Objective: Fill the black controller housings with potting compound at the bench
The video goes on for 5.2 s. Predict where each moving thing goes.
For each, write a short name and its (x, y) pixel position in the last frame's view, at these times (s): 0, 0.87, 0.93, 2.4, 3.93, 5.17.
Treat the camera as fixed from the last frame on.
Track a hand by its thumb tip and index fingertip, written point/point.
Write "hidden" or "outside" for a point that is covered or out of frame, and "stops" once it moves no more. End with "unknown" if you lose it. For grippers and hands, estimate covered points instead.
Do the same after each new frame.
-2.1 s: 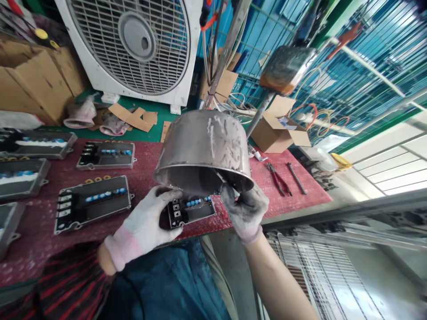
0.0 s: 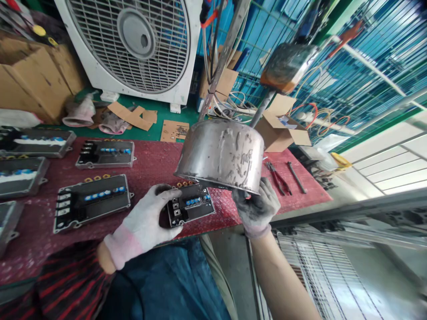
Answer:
metal pot: (221, 157) (227, 164) (226, 165) (223, 183) (205, 170) (196, 203)
left hand: (178, 222)/(180, 194) (178, 220)/(180, 194) (178, 220)/(180, 194) (178, 220)/(176, 194) (168, 198)/(169, 152) (172, 215)/(161, 197)
right hand: (235, 187)/(241, 193) (241, 194)/(246, 199) (240, 196)/(246, 201) (242, 210)/(245, 211) (234, 193)/(232, 180) (230, 214)/(220, 214)

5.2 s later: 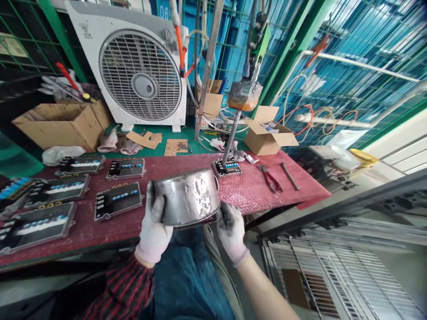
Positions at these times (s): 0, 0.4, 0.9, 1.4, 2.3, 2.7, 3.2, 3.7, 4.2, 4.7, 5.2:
metal pot: (187, 198) (185, 199) (182, 196) (180, 192) (177, 171) (167, 166) (175, 167) (181, 168) (170, 165) (124, 178) (102, 178)
thin metal spatula: hidden hidden hidden hidden (195, 197) (197, 200) (196, 198) (193, 172) (176, 157) hidden hidden
left hand: (171, 209)/(159, 192) (169, 208)/(158, 195) (165, 208)/(153, 192) (163, 206)/(150, 188) (161, 190)/(146, 165) (154, 183)/(136, 159) (158, 184)/(146, 161) (163, 176)/(156, 155) (152, 167)/(150, 148) (97, 189)/(89, 159) (81, 205)/(66, 174)
right hand: (217, 208)/(211, 209) (216, 208)/(210, 214) (214, 208)/(208, 207) (214, 207)/(208, 206) (207, 205)/(202, 204) (209, 206)/(202, 206) (207, 201)/(202, 201) (205, 177)/(200, 176) (178, 162)/(175, 158) (138, 178)/(133, 168) (133, 203)/(128, 196)

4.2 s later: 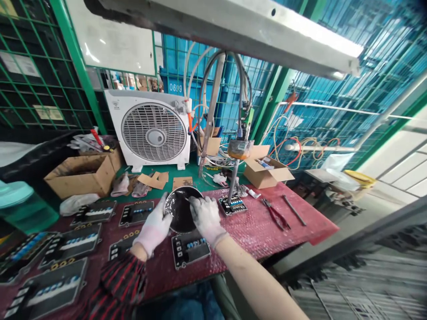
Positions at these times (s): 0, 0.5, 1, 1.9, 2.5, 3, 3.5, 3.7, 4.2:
metal pot: (183, 209) (146, 229) (128, 232) (136, 237) (142, 243) (142, 243) (136, 237) (132, 232) (132, 232)
thin metal spatula: (189, 201) hidden hidden hidden hidden hidden (156, 259) (140, 272) (145, 265)
left hand: (168, 212)/(165, 193) (122, 244)/(117, 214) (107, 262)/(100, 232) (115, 269)/(114, 249) (120, 270)/(125, 254) (120, 272)/(127, 254) (116, 269)/(112, 248) (111, 268)/(98, 245) (112, 268)/(98, 246)
right hand: (192, 206)/(188, 201) (158, 228)/(152, 217) (151, 255)/(145, 246) (156, 257)/(153, 251) (155, 271)/(153, 265) (158, 282)/(154, 271) (158, 276)/(154, 263) (150, 288)/(145, 274) (150, 278)/(147, 263)

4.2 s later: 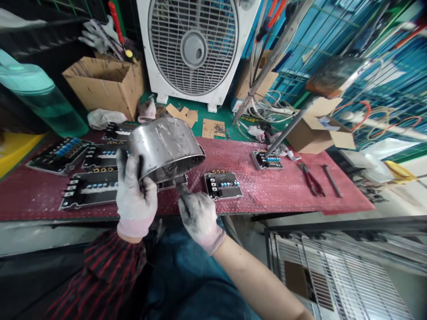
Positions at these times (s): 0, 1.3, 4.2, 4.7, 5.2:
metal pot: (167, 151) (168, 153) hidden (198, 115) (198, 115)
thin metal spatula: (177, 186) (181, 187) (230, 131) stops
small black controller housing: (223, 186) (223, 186) (223, 186) (225, 182) (224, 176)
left hand: (147, 181)/(133, 152) (147, 179)/(142, 152) unknown
right hand: (183, 197)/(178, 185) (202, 197)/(191, 189) (240, 124)/(240, 123) (229, 207)/(220, 167) (224, 195)/(219, 162)

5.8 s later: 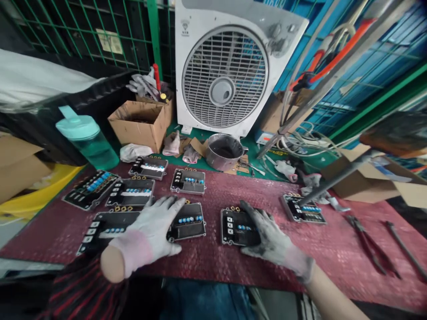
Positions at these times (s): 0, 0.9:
small black controller housing: (242, 228) (252, 228)
large black controller housing: (183, 222) (210, 236)
left hand: (174, 245)/(182, 200) (201, 252)/(217, 203)
right hand: (243, 247)/(243, 202) (287, 302)/(268, 267)

